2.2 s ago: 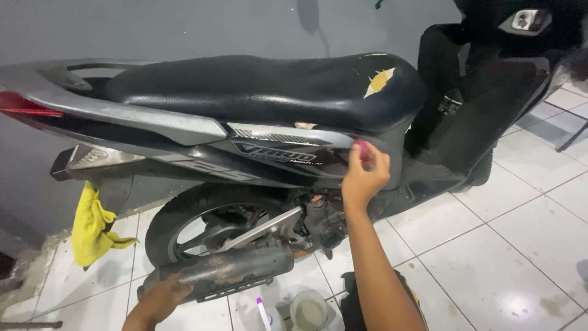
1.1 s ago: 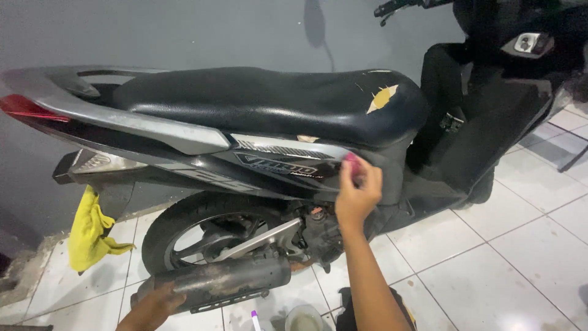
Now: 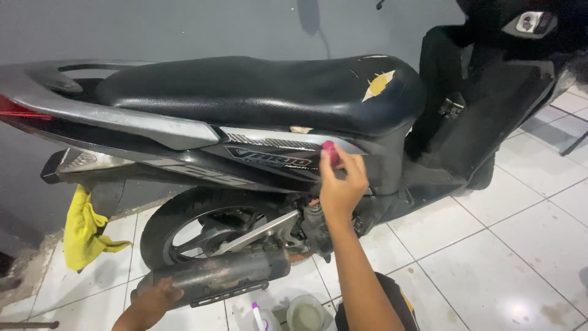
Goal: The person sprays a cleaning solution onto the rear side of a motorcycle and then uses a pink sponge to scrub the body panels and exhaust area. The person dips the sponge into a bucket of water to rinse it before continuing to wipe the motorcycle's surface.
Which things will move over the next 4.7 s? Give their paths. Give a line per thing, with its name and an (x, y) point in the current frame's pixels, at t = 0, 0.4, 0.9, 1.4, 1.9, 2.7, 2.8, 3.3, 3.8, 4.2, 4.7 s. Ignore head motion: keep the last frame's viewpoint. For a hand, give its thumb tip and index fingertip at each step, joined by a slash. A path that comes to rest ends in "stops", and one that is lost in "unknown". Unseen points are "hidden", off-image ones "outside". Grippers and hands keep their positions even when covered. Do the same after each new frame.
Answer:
small pink sponge: (331, 152) (324, 137) (328, 150) (354, 153) (361, 154) (330, 152) (341, 155) (367, 153) (371, 152) (363, 154) (322, 157)
left hand: (179, 288)/(175, 279) (181, 286)/(173, 279) (180, 289)/(174, 283) (181, 292)/(174, 280) (176, 315)/(182, 293) (170, 311)/(179, 293) (176, 320)/(182, 293) (168, 318)/(179, 297) (164, 311)/(175, 299) (170, 309)/(183, 294) (181, 291)/(172, 278)
right hand: (327, 153)/(334, 144) (323, 141)/(327, 127) (326, 151)/(331, 143) (352, 152)/(356, 149) (359, 153)/(361, 152) (324, 158)/(334, 152) (337, 159)/(343, 154) (362, 155)/(367, 156) (366, 154)/(368, 161) (357, 155)/(361, 163) (322, 163)/(326, 160)

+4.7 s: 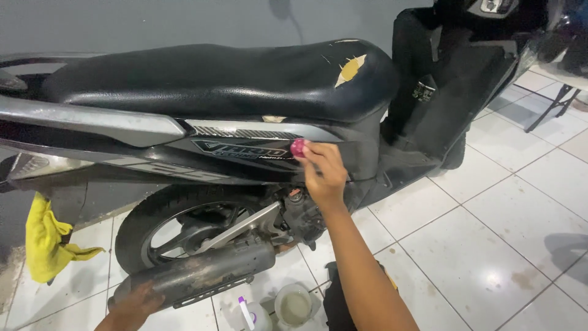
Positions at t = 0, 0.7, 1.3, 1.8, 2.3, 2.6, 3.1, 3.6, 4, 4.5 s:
small pink sponge: (298, 147) (305, 150) (314, 158) (289, 158) (319, 160) (318, 162) (336, 170) (344, 182) stops
left hand: (163, 294)/(153, 282) (160, 296)/(157, 286) (161, 297)/(152, 285) (159, 297)/(153, 283) (162, 298)/(153, 284) (151, 306)/(165, 293) (159, 309)/(165, 291) (161, 295)/(150, 285) stops
right hand: (299, 154)/(303, 150) (304, 156)/(308, 153) (307, 161)/(312, 166) (290, 164)/(295, 164) (318, 164)/(319, 170) (322, 163)/(322, 167) (335, 169)/(335, 175) (351, 177)/(343, 182) (349, 178)/(345, 181) (349, 181)/(347, 178)

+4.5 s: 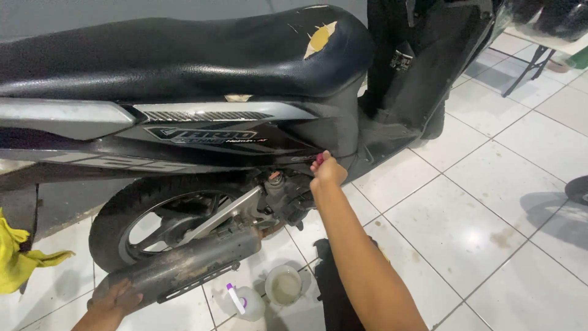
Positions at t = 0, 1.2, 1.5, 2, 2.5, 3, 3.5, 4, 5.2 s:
small pink sponge: (319, 159) (285, 161) (266, 167) (256, 170) (261, 172) (272, 170) (260, 171) (225, 163) (115, 151)
right hand: (327, 156)/(324, 154) (285, 158)/(291, 160) (262, 168)/(266, 167) (253, 172)/(258, 172) (259, 171)/(281, 166) (268, 169)/(282, 169) (254, 171)/(271, 170) (226, 169)/(227, 158) (121, 159)/(120, 146)

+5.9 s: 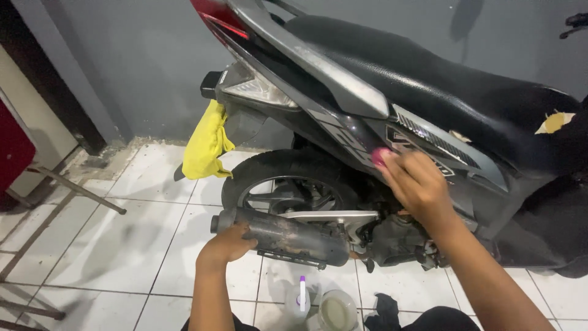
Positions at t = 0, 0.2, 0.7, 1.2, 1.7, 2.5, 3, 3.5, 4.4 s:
small pink sponge: (379, 156) (404, 184) (403, 191) (375, 176) (380, 182) (381, 159) (421, 198) (367, 138) (324, 119)
left hand: (256, 242)/(244, 229) (257, 241)/(243, 228) (257, 241)/(242, 229) (257, 239)/(243, 228) (257, 240)/(242, 228) (252, 238)/(240, 229) (249, 238)/(237, 224) (247, 239)/(234, 226) (244, 239)/(230, 225)
right hand: (381, 165)/(381, 155) (403, 189)/(402, 186) (401, 204)/(398, 193) (378, 183)/(369, 181) (383, 190)/(374, 187) (383, 168)/(383, 163) (420, 204)/(419, 199) (364, 144)/(367, 134) (322, 128)/(322, 125)

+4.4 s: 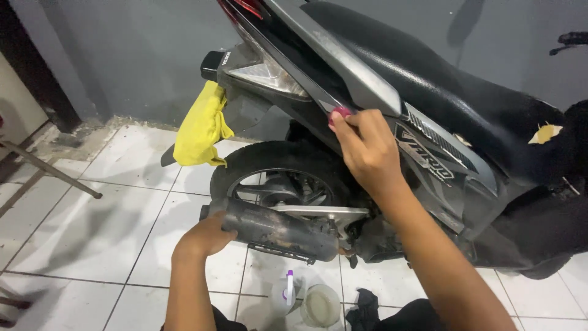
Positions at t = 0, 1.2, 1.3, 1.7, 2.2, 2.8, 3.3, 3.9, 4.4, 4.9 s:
small pink sponge: (339, 114) (283, 64) (285, 62) hidden hidden hidden hidden hidden hidden hidden
left hand: (237, 233)/(222, 218) (234, 236)/(232, 223) (233, 235)/(231, 226) (235, 236)/(231, 224) (236, 237)/(233, 227) (234, 236)/(232, 228) (233, 238)/(231, 220) (235, 239)/(234, 233) (235, 238)/(233, 230) (236, 238)/(231, 217)
right hand: (335, 124)/(337, 120) (281, 62)/(290, 67) (287, 62)/(286, 57) (235, 7)/(238, 14) outside/(219, 2) (241, 16)/(237, 20) (249, 23)/outside (269, 41)/(258, 45) (268, 49)/(252, 57) (279, 63)/(266, 70)

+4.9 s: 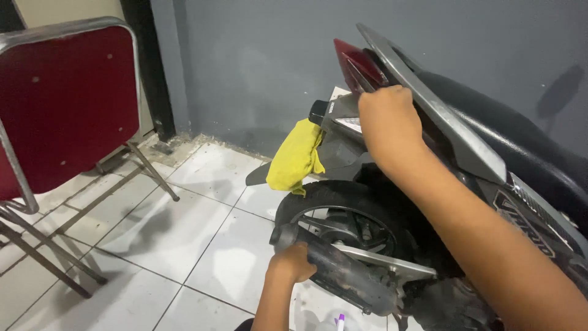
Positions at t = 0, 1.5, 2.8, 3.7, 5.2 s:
small pink sponge: hidden hidden (411, 109) (382, 85) hidden
left hand: (309, 269)/(303, 247) (311, 270)/(304, 258) (312, 270)/(306, 260) (310, 269)/(304, 252) (308, 268)/(303, 260)
right hand: (389, 121)/(377, 125) (404, 131)/(389, 132) (413, 126)/(408, 124) (385, 102)/(379, 84) (363, 84)/(360, 66)

